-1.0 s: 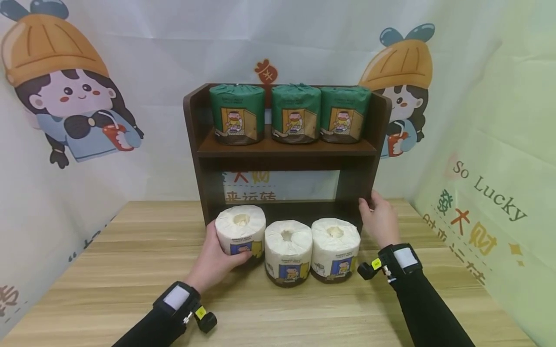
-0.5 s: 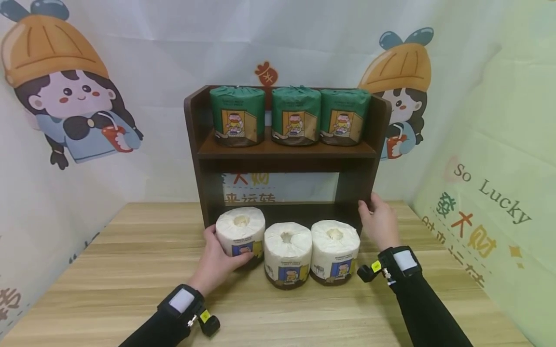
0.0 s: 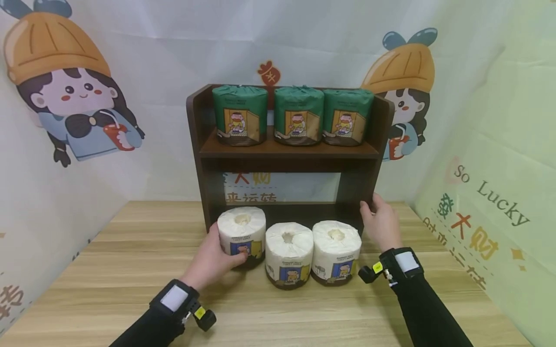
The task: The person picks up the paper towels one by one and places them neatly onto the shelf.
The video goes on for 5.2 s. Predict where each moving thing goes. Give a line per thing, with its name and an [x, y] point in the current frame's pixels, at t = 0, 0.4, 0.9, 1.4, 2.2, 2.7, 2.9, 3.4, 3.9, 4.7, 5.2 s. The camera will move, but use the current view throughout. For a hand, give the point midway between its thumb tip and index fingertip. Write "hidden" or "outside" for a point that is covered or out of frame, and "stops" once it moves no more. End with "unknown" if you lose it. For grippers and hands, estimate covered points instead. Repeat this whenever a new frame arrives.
white wrapped paper roll: [242, 237] [242, 236] [243, 233] [239, 228] [239, 227] [239, 218] stops
left hand: [233, 233] [231, 241] [231, 241] [233, 239] [240, 246] [242, 238] [242, 237] [251, 235] [277, 243] stops

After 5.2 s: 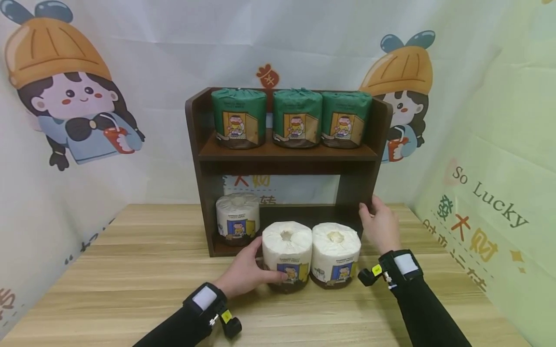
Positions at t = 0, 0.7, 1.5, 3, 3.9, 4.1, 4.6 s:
white wrapped paper roll: [287, 254] [285, 236] [282, 231] [279, 218] stops
left hand: [274, 248] [273, 232] [266, 236] [285, 236] [306, 241] [313, 244] [313, 248]

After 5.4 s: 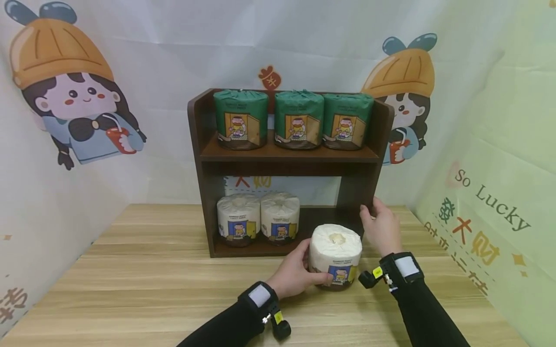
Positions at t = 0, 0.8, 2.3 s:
white wrapped paper roll: [334, 256] [329, 236] [327, 226]
left hand: [316, 249] [311, 233] [324, 244]

